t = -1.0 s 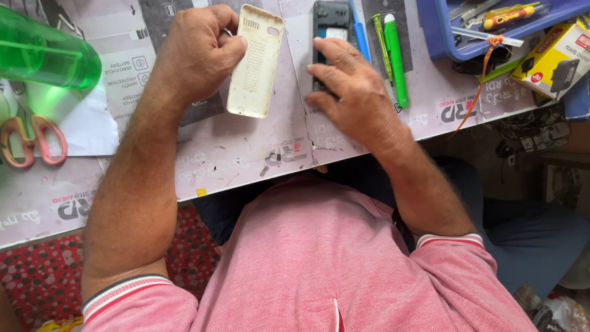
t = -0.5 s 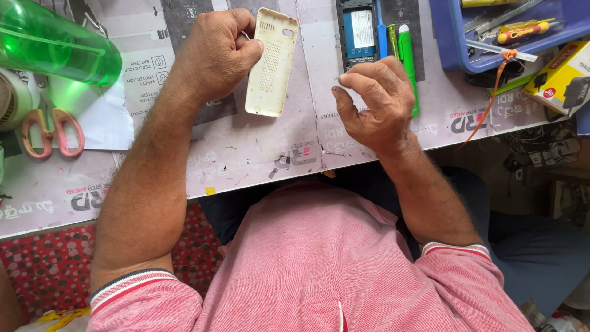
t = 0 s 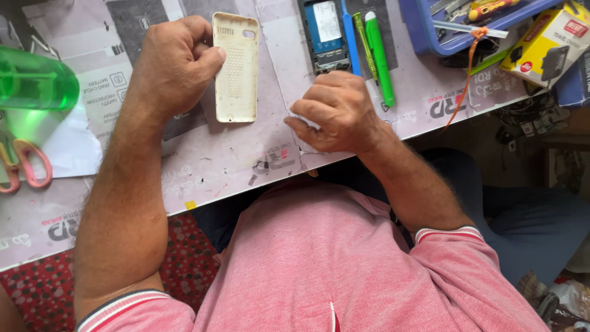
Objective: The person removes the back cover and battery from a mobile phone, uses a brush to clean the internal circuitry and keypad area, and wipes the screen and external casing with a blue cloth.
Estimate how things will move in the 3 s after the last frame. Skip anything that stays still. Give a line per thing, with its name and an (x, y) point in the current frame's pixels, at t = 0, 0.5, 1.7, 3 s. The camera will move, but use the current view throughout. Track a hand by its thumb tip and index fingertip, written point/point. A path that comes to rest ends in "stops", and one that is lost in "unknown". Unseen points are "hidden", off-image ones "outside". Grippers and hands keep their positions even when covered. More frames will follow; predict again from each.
white phone back cover: (236, 67) (235, 69) (234, 71) (216, 76)
left hand: (219, 50)/(222, 47) (218, 52)/(219, 53) (216, 51)/(210, 64) (227, 121)/(198, 97)
right hand: (286, 117)/(299, 111) (284, 120)/(295, 114) (283, 111)/(296, 110) (281, 103)/(301, 102)

